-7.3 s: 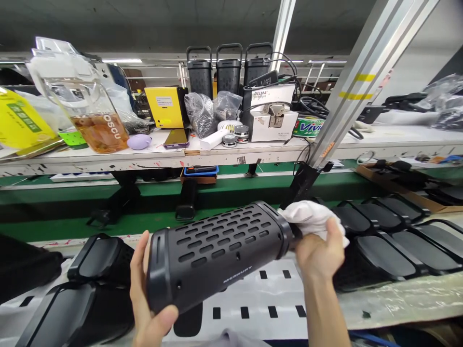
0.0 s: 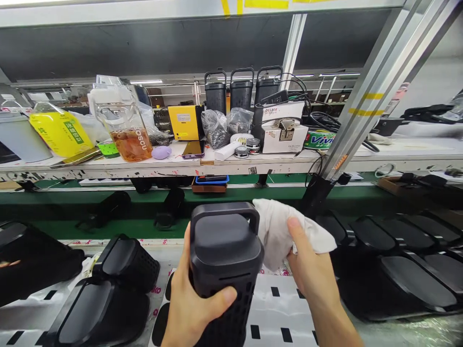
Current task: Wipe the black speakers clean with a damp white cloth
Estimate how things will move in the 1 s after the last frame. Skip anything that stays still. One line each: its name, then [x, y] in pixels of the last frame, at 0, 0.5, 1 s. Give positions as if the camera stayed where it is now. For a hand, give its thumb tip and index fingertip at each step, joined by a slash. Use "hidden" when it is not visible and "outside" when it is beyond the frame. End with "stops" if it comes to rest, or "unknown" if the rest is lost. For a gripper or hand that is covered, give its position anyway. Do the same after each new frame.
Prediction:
black speaker with handle: [224, 270] [254, 281] [229, 261]
left hand: [236, 280]/[201, 227] [241, 325]/[229, 232] [239, 272]/[228, 226]
right hand: [287, 217]/[277, 210] [272, 203]/[274, 231] [297, 220]/[283, 213]

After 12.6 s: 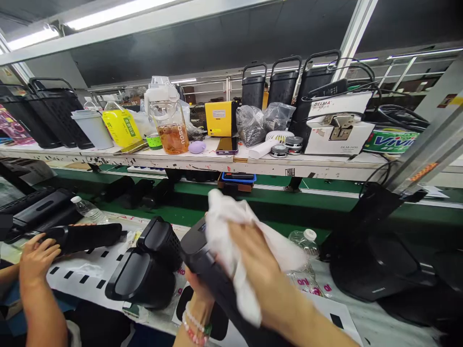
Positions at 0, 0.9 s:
white cloth: [242, 246] [262, 230]
right hand: [228, 255]/[216, 220] [238, 251]/[226, 218]

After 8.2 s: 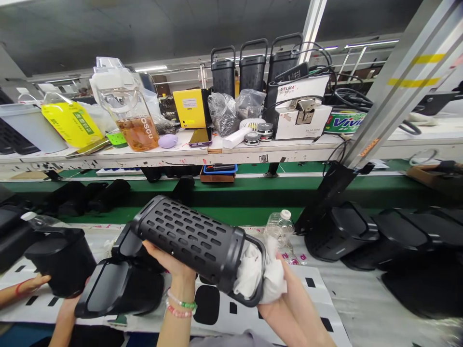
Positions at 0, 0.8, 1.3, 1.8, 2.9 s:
black speaker with handle: [194, 241] [217, 238] [219, 242] [204, 239] [236, 247]
white cloth: [262, 273] [279, 244] [295, 217] [282, 216] [298, 268]
left hand: [151, 241]/[172, 217] [188, 229]/[200, 219] [192, 228]/[206, 220] [181, 238]/[185, 225] [150, 235]/[183, 220]

